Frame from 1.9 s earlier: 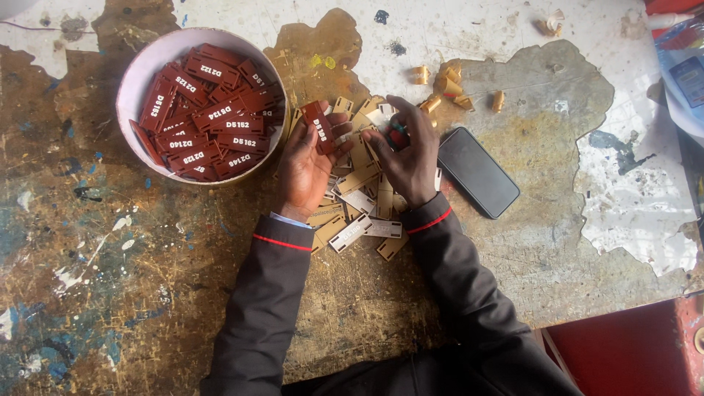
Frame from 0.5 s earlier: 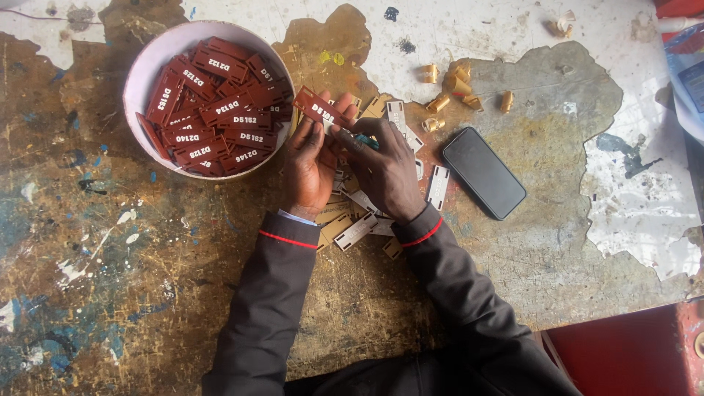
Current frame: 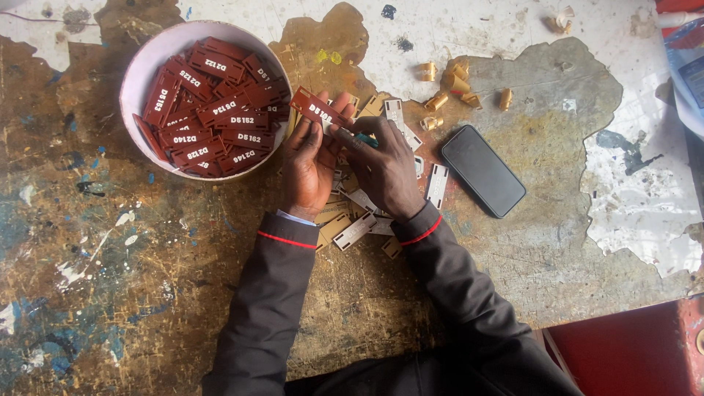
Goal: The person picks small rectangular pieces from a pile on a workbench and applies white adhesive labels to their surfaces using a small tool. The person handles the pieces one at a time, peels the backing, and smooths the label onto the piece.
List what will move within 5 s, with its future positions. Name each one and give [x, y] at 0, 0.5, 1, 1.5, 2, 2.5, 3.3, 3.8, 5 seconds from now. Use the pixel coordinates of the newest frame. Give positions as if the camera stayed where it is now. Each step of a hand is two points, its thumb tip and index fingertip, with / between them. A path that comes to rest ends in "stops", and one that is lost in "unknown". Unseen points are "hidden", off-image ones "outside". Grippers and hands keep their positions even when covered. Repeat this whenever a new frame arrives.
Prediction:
dark red tag with white number: [320, 112] [320, 113] [322, 113] [321, 113] [312, 112] [311, 111] [311, 111] [327, 115] [338, 119]
teal utility knife: [366, 140] [368, 139] [371, 140] [363, 136] [360, 169] [398, 149] [394, 157] [394, 149] [390, 138]
left hand: [319, 124]/[324, 94] [322, 125]/[328, 96] [323, 125]/[330, 97] [321, 125]/[328, 97] [311, 126]/[320, 98] [311, 125]/[318, 97] [311, 125]/[317, 96] [326, 128]/[334, 100] [335, 129]/[344, 107]
right hand: [347, 150]/[335, 133] [344, 148]/[335, 132] [344, 148]/[333, 129] [352, 143]/[349, 116] [358, 164]/[343, 164] [370, 144]/[360, 131] [372, 162]/[363, 151] [364, 140]/[354, 131] [355, 140]/[349, 125]

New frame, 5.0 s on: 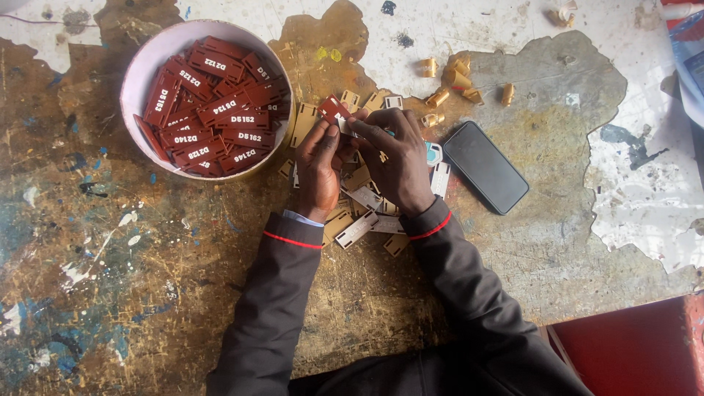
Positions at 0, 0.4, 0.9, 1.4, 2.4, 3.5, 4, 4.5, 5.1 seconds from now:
left hand: [336, 127]/[345, 105] [337, 127]/[346, 105] [338, 127]/[347, 105] [338, 126]/[346, 106] [342, 121]/[358, 112] [340, 123]/[353, 119] [334, 121]/[345, 107] [335, 122]/[345, 106] [338, 124]/[350, 117]

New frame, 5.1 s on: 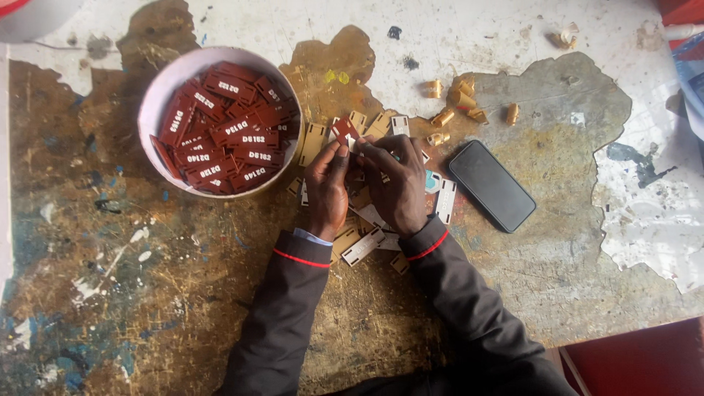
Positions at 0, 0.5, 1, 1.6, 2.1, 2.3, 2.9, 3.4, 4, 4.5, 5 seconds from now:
teal utility knife: [395, 160] [392, 161] [391, 162] [394, 162] [395, 159] [394, 157] [394, 167] [400, 172] [427, 164] [402, 173] [406, 169]
left hand: [345, 144]/[357, 137] [354, 144]/[366, 136] [345, 142]/[359, 137] [351, 142]/[367, 140] [353, 141]/[368, 136] [354, 142]/[368, 136] [339, 145]/[352, 135] [342, 140]/[356, 145] [334, 144]/[351, 130] [330, 144]/[333, 119] [331, 147]/[341, 130]
right hand: [360, 157]/[357, 149] [360, 156]/[359, 147] [358, 154]/[360, 141] [361, 156]/[360, 144] [360, 155]/[360, 142] [360, 155]/[359, 140] [362, 159]/[356, 146] [377, 152]/[373, 129] [420, 153]/[424, 119] [377, 161]/[375, 129] [393, 156]/[379, 134]

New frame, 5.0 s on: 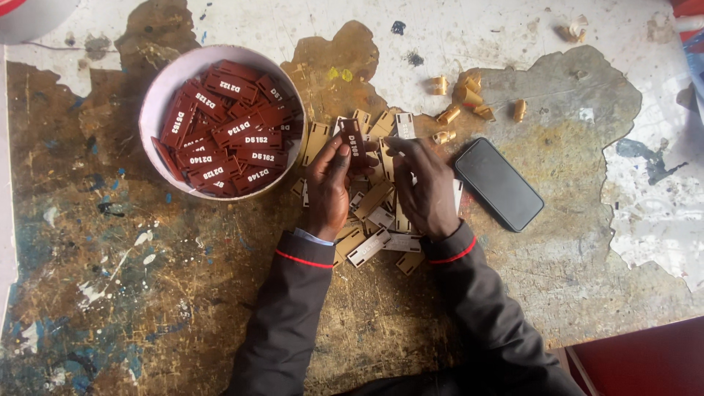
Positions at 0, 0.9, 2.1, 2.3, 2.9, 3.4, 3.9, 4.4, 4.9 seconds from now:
dark red tag with white number: [353, 144] [370, 146] [375, 146] [375, 145] [376, 146] [376, 146] [377, 146] [377, 147] [371, 142]
teal utility knife: [411, 171] [417, 168] [425, 167] [425, 167] [426, 167] [425, 167] [425, 168] [425, 170] [418, 168]
left hand: [335, 148]/[344, 130] [367, 159]/[364, 133] [373, 162]/[368, 133] [372, 162]/[367, 133] [371, 161]/[366, 134] [371, 162]/[367, 135] [371, 161]/[368, 136] [370, 162]/[368, 139] [369, 157]/[363, 136]
right hand: [398, 157]/[384, 135] [387, 171]/[384, 146] [394, 164]/[386, 154] stops

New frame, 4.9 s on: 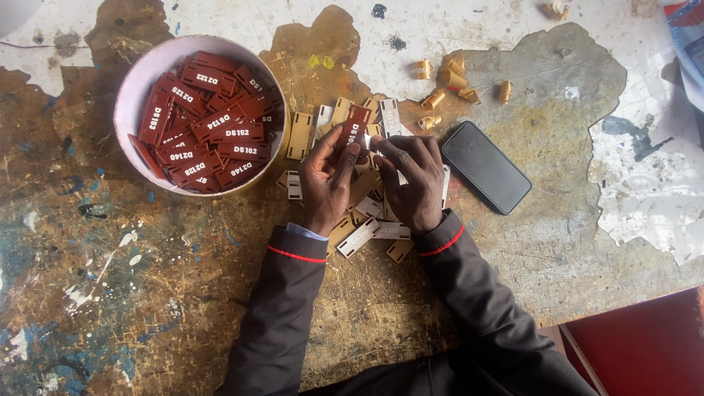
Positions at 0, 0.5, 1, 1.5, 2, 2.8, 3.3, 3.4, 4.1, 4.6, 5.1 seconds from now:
dark red tag with white number: [354, 131] [365, 137] [353, 133] [352, 132] [365, 138] [364, 139] [366, 141] stops
teal utility knife: [403, 155] [408, 163] [403, 159] [412, 163] [411, 160] [411, 164] stops
left hand: [353, 146]/[346, 125] [361, 150]/[359, 125] [347, 147]/[341, 124] [347, 146]/[343, 126] [357, 150]/[356, 130] [358, 150]/[359, 132] [357, 151]/[359, 132] [356, 151]/[358, 132] [358, 150]/[361, 138] stops
right hand: [376, 155]/[372, 137] [374, 163]/[370, 145] [373, 162]/[388, 143] [380, 153]/[377, 153] [381, 145]/[380, 144] [382, 147]/[381, 147] [381, 151]/[382, 148] [382, 152]/[382, 148] [378, 151]/[377, 152] stops

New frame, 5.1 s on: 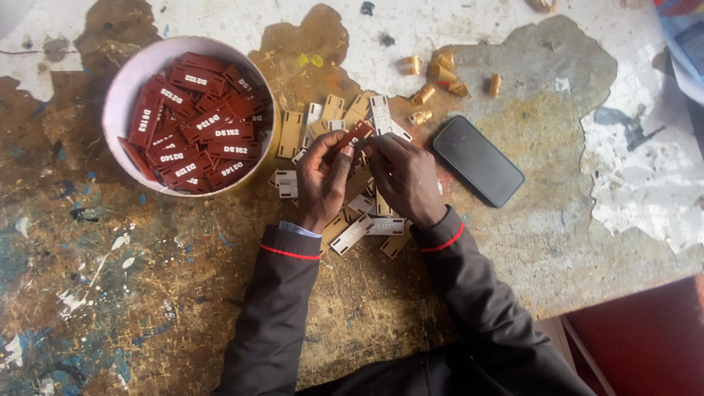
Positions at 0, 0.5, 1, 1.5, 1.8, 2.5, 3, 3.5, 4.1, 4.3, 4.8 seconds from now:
dark red tag with white number: [353, 141] [348, 142] [350, 140] [347, 136] [347, 136] [343, 138] [345, 135] [341, 133] [342, 130] [339, 130] [329, 125]
teal utility knife: [400, 163] [393, 165] [396, 162] [399, 159] [399, 160] [404, 159] [410, 158] [410, 146] [400, 149] [386, 153] [379, 152]
left hand: [347, 145]/[351, 137] [341, 151]/[345, 144] [342, 148]/[345, 136] [347, 149]/[341, 125] [346, 148]/[339, 124] [350, 149]/[339, 123] [351, 152]/[338, 120] [348, 155]/[335, 117] [345, 155]/[336, 116] [340, 149]/[333, 116] [324, 134]/[334, 120]
right hand: [365, 148]/[364, 152] [360, 155]/[359, 158] [358, 153]/[358, 155] [369, 147]/[364, 146] [367, 147]/[369, 153] [373, 147]/[392, 150] [382, 139]/[397, 153] [382, 140]/[400, 141] [372, 141]/[379, 134] [365, 145]/[366, 146] [358, 152]/[363, 146]

